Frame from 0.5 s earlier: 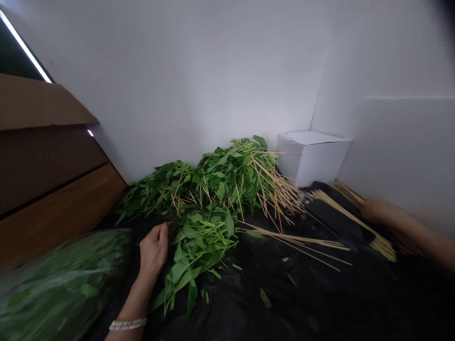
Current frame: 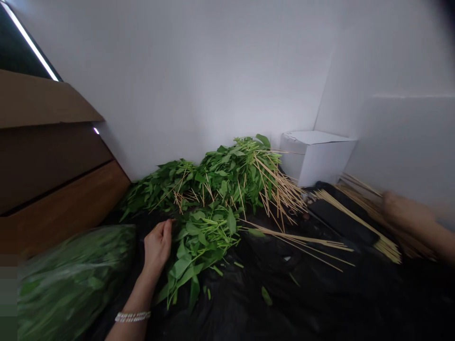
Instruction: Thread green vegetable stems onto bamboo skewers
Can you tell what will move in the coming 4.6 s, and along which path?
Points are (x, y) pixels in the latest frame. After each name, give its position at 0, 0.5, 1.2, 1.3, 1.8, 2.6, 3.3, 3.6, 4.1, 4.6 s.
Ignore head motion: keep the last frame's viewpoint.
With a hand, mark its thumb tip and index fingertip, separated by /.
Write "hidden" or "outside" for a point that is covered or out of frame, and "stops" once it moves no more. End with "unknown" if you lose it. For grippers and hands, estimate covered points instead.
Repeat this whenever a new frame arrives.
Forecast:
bundle of bamboo skewers: hidden (307, 221) (297, 242) (296, 242) stops
single bamboo skewer: hidden hidden hidden hidden (262, 233) (232, 218) (230, 223) (229, 223) (230, 225) (228, 227)
leafy green stem: hidden hidden hidden hidden hidden (199, 224) (194, 211) (197, 215) (200, 215) (203, 218)
left hand: (170, 222)/(176, 223) (170, 222)/(178, 223) (172, 223)/(179, 224) (172, 223)/(179, 224) (188, 227)/(192, 226) (208, 224)/(210, 219) (193, 216)/(197, 214) (198, 219)/(200, 218) (200, 219)/(202, 218) (202, 222)/(205, 220)

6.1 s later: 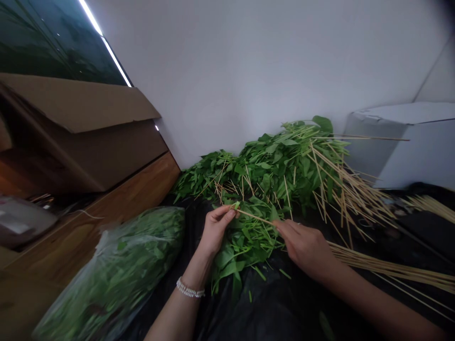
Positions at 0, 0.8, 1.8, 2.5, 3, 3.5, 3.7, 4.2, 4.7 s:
single bamboo skewer: (274, 224) (298, 197) (279, 219) (285, 208) (285, 208) (285, 209) (284, 211) (276, 222) (275, 222)
leafy green stem: (255, 217) (281, 185) (259, 211) (265, 199) (265, 199) (265, 200) (264, 203) hidden hidden
leafy green stem: (235, 206) (276, 182) hidden hidden hidden hidden hidden hidden hidden
leafy green stem: hidden hidden hidden hidden hidden (245, 214) (215, 199) (228, 205) (231, 204)
left hand: (236, 211)/(238, 210) (254, 226)/(252, 220) (233, 210)/(232, 208) (235, 213)/(234, 200) (234, 226)/(249, 227) (242, 217)/(245, 213) (217, 204)/(219, 201) (231, 209)/(230, 204) (232, 210)/(230, 206)
right hand: (285, 232)/(271, 225) (303, 208)/(296, 198) (289, 224)/(278, 215) (293, 217)/(286, 207) (294, 217)/(285, 207) (294, 218)/(285, 207) (291, 220)/(282, 209) (288, 228)/(275, 219) (288, 229)/(275, 220)

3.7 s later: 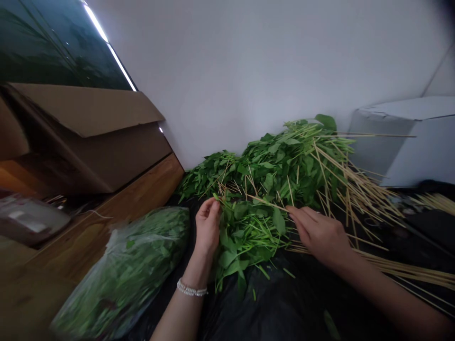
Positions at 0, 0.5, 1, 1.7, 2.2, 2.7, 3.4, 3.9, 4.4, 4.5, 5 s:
single bamboo skewer: (287, 210) (279, 221) (279, 221) (278, 223) (279, 224) (275, 224) (285, 212) (285, 209) (277, 223) stops
leafy green stem: (218, 199) (232, 204) (234, 204) (239, 206) (240, 207) (250, 213) (263, 203) (266, 201) hidden hidden hidden
left hand: (221, 203)/(222, 200) (235, 208)/(233, 203) (236, 209)/(233, 206) (239, 212)/(238, 208) (241, 214)/(240, 210) (251, 218)/(248, 212) (269, 250)/(276, 240) (228, 207)/(228, 202) (234, 207)/(232, 201) (234, 208)/(233, 202) (237, 209)/(235, 203)
right hand: (294, 219)/(285, 209) (291, 227)/(278, 218) (292, 227)/(278, 219) (292, 230)/(277, 224) (293, 231)/(278, 225) (289, 229)/(275, 223) (294, 220)/(284, 209) (295, 219)/(285, 209) (290, 230)/(276, 220) stops

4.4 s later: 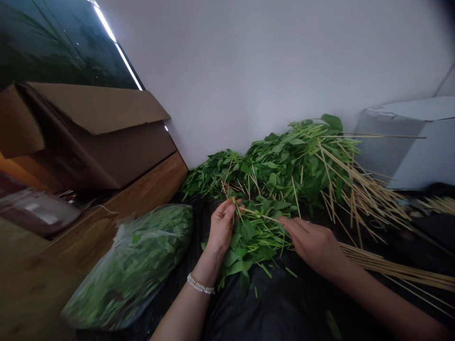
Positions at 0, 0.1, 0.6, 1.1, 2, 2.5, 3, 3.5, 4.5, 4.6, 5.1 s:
single bamboo skewer: (280, 222) (280, 222) (280, 222) (280, 223) (277, 224) (288, 210) (285, 213) (287, 209) (280, 220) stops
leafy green stem: (237, 207) (238, 207) (240, 207) (243, 205) (252, 213) (264, 202) (262, 205) (265, 201) hidden hidden hidden
leafy green stem: hidden hidden hidden hidden hidden hidden (262, 238) (226, 205) (240, 207) stops
left hand: (237, 206)/(235, 199) (238, 206)/(236, 201) (240, 208)/(238, 201) (243, 209)/(241, 202) (254, 216)/(252, 219) (271, 237)/(268, 235) (270, 242)/(271, 236) (227, 204)/(227, 201) (241, 211)/(240, 207) (241, 212)/(240, 207) (240, 211)/(236, 208)
right hand: (293, 229)/(279, 220) (292, 230)/(278, 220) (292, 230)/(279, 220) (292, 231)/(278, 221) (290, 232)/(276, 223) (300, 220)/(287, 209) (298, 222)/(284, 212) (299, 220)/(287, 210) (294, 227)/(280, 219) stops

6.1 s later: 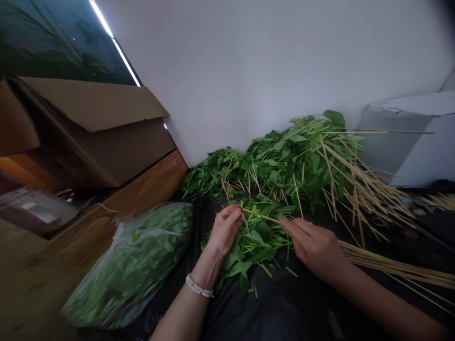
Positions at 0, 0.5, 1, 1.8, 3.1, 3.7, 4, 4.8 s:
single bamboo skewer: (280, 222) (280, 222) (280, 222) (297, 200) (281, 217) stops
leafy green stem: (242, 207) (245, 208) (247, 210) (271, 187) hidden hidden hidden hidden
left hand: (241, 210)/(240, 208) (244, 211)/(242, 209) (246, 212)/(244, 210) (268, 236)/(272, 237) (241, 209)/(241, 201) (237, 207)/(236, 203) (238, 208)/(236, 204) (241, 209)/(240, 206)
right hand: (295, 230)/(279, 220) (295, 231)/(279, 221) (295, 231)/(278, 222) (307, 210)/(296, 199) (294, 226)/(281, 214) (295, 226)/(279, 216) stops

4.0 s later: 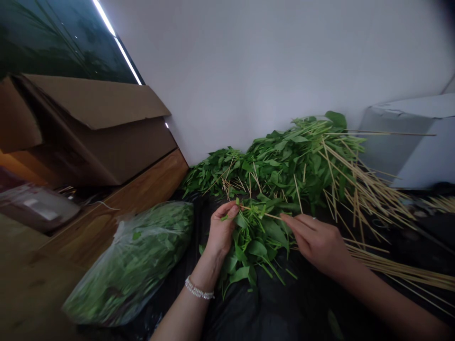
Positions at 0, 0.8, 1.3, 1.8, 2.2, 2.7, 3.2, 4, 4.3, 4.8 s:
single bamboo skewer: (282, 218) (281, 219) (281, 220) (281, 220) (282, 220) (282, 220) (280, 221) (321, 185) (323, 183) (315, 186)
leafy green stem: (239, 205) (242, 205) (244, 207) (245, 207) (246, 208) (247, 208) (249, 210) (300, 159) (302, 158) (293, 166)
leafy green stem: hidden hidden hidden hidden hidden hidden hidden hidden (270, 221) (245, 162)
left hand: (239, 207)/(237, 204) (241, 209)/(241, 205) (245, 211)/(244, 208) (246, 211)/(245, 209) (247, 212)/(247, 210) (248, 213)/(247, 210) (250, 213)/(249, 212) (258, 203)/(259, 203) (275, 229)/(272, 232) (251, 167)/(249, 168)
right hand: (296, 227)/(280, 217) (295, 228)/(280, 218) (296, 229)/(279, 220) (297, 229)/(279, 220) (297, 228)/(281, 220) (297, 229)/(280, 219) (293, 228)/(277, 219) (326, 195)/(317, 185) (328, 193)/(320, 183) (323, 197)/(314, 185)

